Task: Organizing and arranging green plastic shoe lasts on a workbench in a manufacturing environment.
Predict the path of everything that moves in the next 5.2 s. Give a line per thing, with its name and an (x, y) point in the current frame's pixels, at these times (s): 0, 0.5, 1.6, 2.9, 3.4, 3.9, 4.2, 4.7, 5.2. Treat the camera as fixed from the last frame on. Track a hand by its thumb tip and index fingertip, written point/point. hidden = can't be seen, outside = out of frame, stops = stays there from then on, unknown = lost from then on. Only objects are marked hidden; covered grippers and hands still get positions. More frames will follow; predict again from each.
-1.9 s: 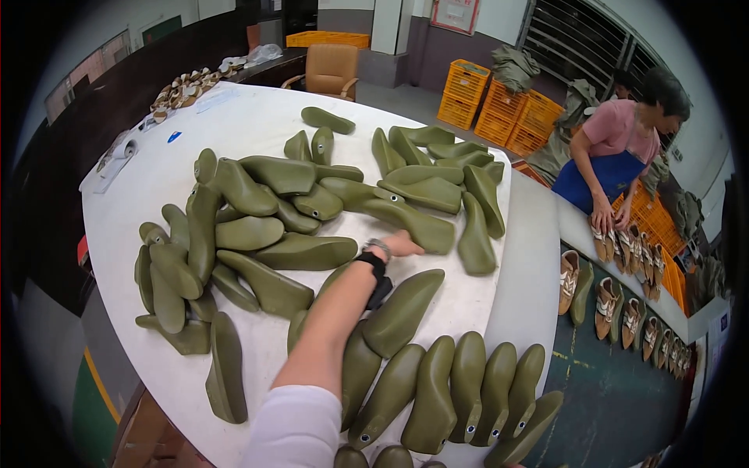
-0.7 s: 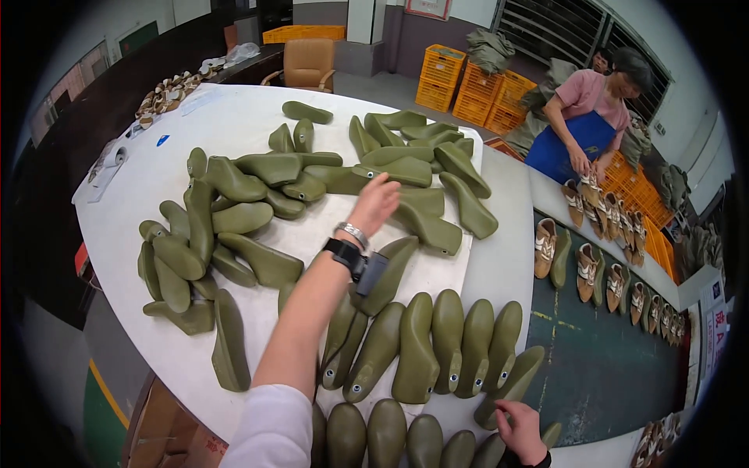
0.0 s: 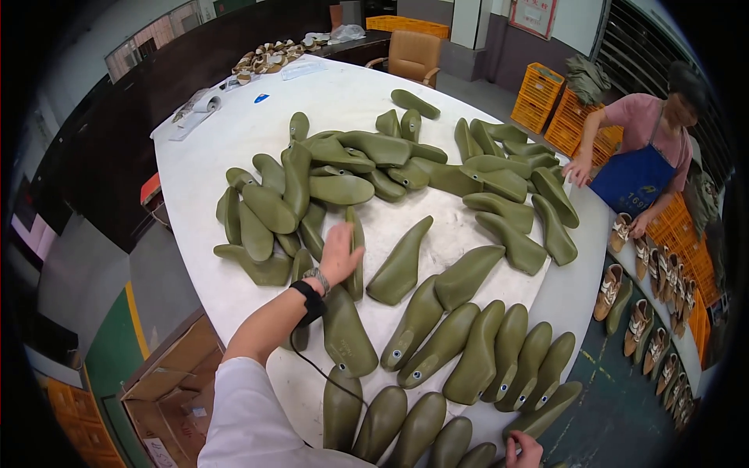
green shoe last: (355, 252) (403, 260) (418, 257) stops
green shoe last: (400, 262) (442, 289) (442, 281) stops
green shoe last: (468, 276) (479, 285) stops
green shoe last: (341, 190) (341, 190) (379, 268) (370, 261) stops
green shoe last: hidden hidden (331, 216) (454, 322) (538, 294) (553, 291) stops
green shoe last: hidden hidden hidden hidden (273, 198) (261, 196) (371, 292) (394, 302) (394, 302)
green shoe last: hidden hidden hidden (283, 196) (283, 196) (283, 196) (283, 196) (310, 193) (313, 212)
left hand: (368, 254)/(358, 237) (453, 280)/(433, 248) (351, 220)/(344, 203) (428, 294)/(432, 275) (304, 240)/(295, 204) (236, 171)/(233, 171) (318, 201)/(322, 204) (335, 229)/(302, 210) (317, 220)/(327, 227)
right hand: (511, 440)/(514, 433) (506, 436)/(509, 428) (506, 436)/(509, 429) (498, 374)/(519, 345) (553, 319)/(543, 316) (528, 356)/(527, 346) (501, 369)/(503, 356) (506, 407)/(506, 397) (511, 434)/(514, 422)

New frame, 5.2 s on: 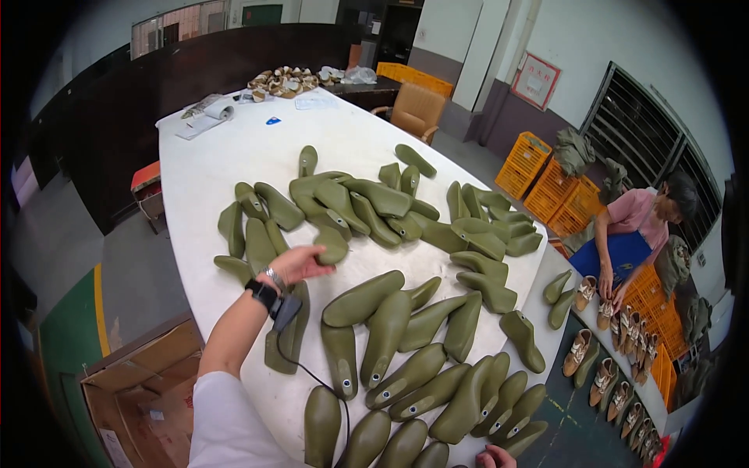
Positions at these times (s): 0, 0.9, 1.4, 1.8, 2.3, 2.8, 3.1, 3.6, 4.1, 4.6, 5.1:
cardboard-lined cart: (146, 398) (174, 428) (162, 439) (128, 444) (111, 433) (87, 397) (56, 333) hidden hidden hidden hidden
green shoe last: (328, 242) (394, 430) (394, 430) (394, 430) (394, 430) (394, 430) (394, 430) (394, 430) (394, 430) hidden hidden
green shoe last: (271, 237) (271, 237) (271, 237) (271, 237) (271, 237) (271, 237) (271, 237) (294, 262) (269, 216) (438, 282) (490, 292)
green shoe last: hidden hidden hidden hidden hidden (232, 225) (232, 225) (245, 209) (257, 225) (271, 243) (271, 243)
left hand: (325, 251)/(331, 259) outside outside outside outside/(164, 453) (146, 412)/(147, 395) (211, 252)/(224, 240) (231, 209)/(234, 199) (248, 179)/(262, 186) (256, 220)/(264, 220) (263, 211)/(249, 198)
right hand: (486, 456)/(487, 446) outside (281, 457)/(290, 453) (230, 467)/outside outside (323, 451)/(329, 435) (282, 347)/(285, 321) (305, 261)/(321, 271) (283, 264)/(321, 243) (446, 295)/(447, 300) (368, 272)/(370, 271)

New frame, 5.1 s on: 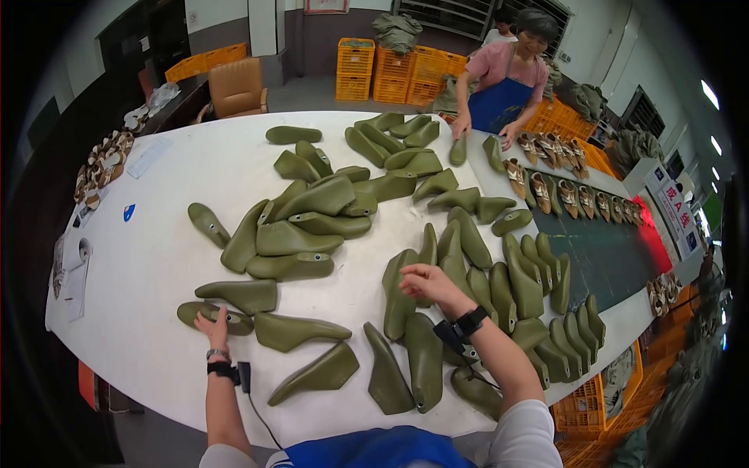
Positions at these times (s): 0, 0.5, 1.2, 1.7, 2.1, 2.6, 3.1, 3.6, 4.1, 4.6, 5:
green shoe last: (215, 318) (242, 322) (380, 328) (347, 301) stops
green shoe last: (239, 295) (239, 295) (248, 294) (269, 330) (403, 329) (455, 325) (450, 317) (450, 317) (450, 317) hidden hidden
green shoe last: (243, 238) (243, 238) (243, 238) (243, 238) (243, 238) (258, 230) (263, 243) (426, 224) (453, 172) (453, 172) hidden
green shoe last: hidden hidden hidden hidden hidden (279, 194) (279, 194) (279, 194) (285, 199) (268, 253) (278, 257)
green shoe last: (318, 198) (318, 198) (318, 198) (318, 198) (318, 198) (318, 198) (318, 198) (318, 198) (318, 198) (333, 200) (369, 254)
left hand: (220, 311)/(193, 312) (247, 336)/(227, 321) (216, 296)/(213, 274) (257, 350)/(255, 354) (310, 297)/(313, 301) (257, 266)/(235, 233) (264, 267)/(274, 267) (298, 238)/(290, 212) (270, 231)/(262, 220) (256, 288)/(248, 277) (262, 286)/(260, 286)
right hand: (404, 276)/(398, 273) (309, 365)/(301, 325) (418, 350)/(426, 346) (349, 357)/(336, 316) (448, 349)/(458, 326) (472, 347)/(471, 323) (332, 291)/(329, 273) (431, 228)/(424, 230) (412, 198)/(419, 188) (319, 233)/(323, 215) (365, 243)/(374, 253)

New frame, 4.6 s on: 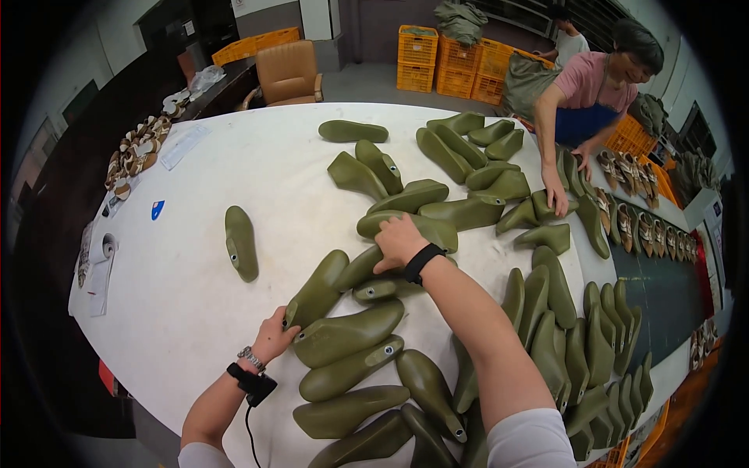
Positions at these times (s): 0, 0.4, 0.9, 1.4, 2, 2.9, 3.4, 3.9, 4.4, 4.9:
green shoe last: (316, 290) (328, 296) (400, 280) (509, 303) (536, 300) hidden hidden hidden hidden hidden
green shoe last: (404, 228) (443, 302) (437, 284) (539, 327) hidden hidden hidden hidden hidden hidden
green shoe last: (346, 332) (346, 332) (346, 332) (357, 328) (369, 322) (403, 386) (426, 389) (589, 385) (565, 353) (569, 346)
green shoe last: (386, 288) (386, 288) (386, 288) (386, 288) (421, 286) (551, 297) (530, 216) stops
green shoe last: (365, 441) (365, 441) (365, 441) (365, 441) (365, 441) (365, 441) (365, 441) (365, 441) (370, 428) outside
left hand: (299, 325)/(289, 310) (306, 327)/(304, 322) (374, 317)/(367, 300) (481, 332)/(483, 329) (360, 337)/(353, 311) (376, 402)/(389, 385) (403, 417)/(413, 386) outside/(438, 445) (342, 462)/(332, 435) outside/(334, 460)
right hand: (383, 268)/(388, 243) (440, 290)/(446, 295) (432, 274)/(420, 281) (542, 318)/(519, 316) (447, 311)/(456, 283) (561, 281)/(542, 288) (519, 311)/(505, 298) (601, 376)/(582, 372) (562, 364)/(575, 346) outside/(421, 440)

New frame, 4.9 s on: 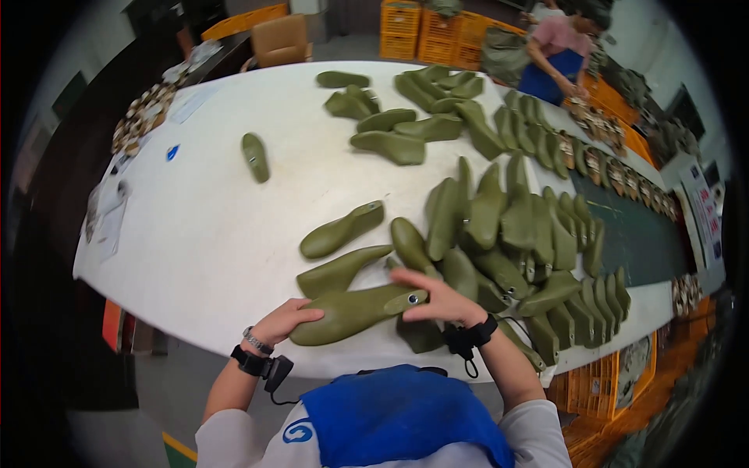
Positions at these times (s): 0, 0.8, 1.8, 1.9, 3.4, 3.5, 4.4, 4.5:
green shoe last: (339, 271) (344, 265) (464, 244) (471, 244) hidden hidden hidden hidden
green shoe last: (355, 312) (558, 242) (569, 230) (569, 230) hidden hidden hidden hidden
green shoe last: (342, 229) (342, 229) (342, 229) (342, 229) (415, 201) (473, 201) (485, 205) (485, 205)
green shoe last: (255, 157) (255, 157) (255, 157) (255, 157) (255, 157) (255, 157) (275, 193) (284, 199)
left hand: (320, 311)/(327, 311) (356, 272)/(350, 250) (439, 235)/(434, 209) (465, 242)/(456, 206) (421, 226)/(427, 204) (459, 217)/(466, 193) (276, 217)/(264, 207) (281, 226)/(270, 215)
right hand: (403, 311)/(399, 271) (558, 263)/(567, 257) (498, 250)/(500, 213) (487, 254)/(485, 221) (455, 248)/(468, 209) (494, 230)/(501, 213) (405, 308)/(414, 276) (398, 313)/(407, 280)

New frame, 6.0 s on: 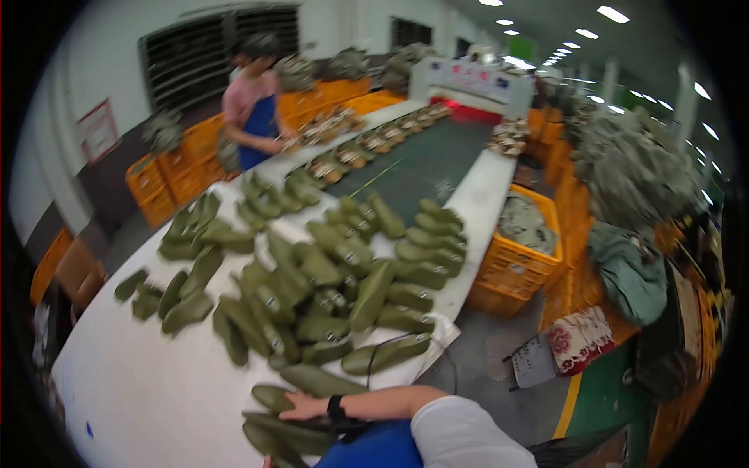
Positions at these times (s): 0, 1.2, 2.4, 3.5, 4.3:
green shoe last: (187, 312) (187, 312) (187, 312) (185, 330) (189, 381)
right hand: (280, 418)/(284, 394) (280, 418)/(281, 420) (346, 290)/(353, 274) (337, 323)/(334, 315) (336, 409)/(316, 412)

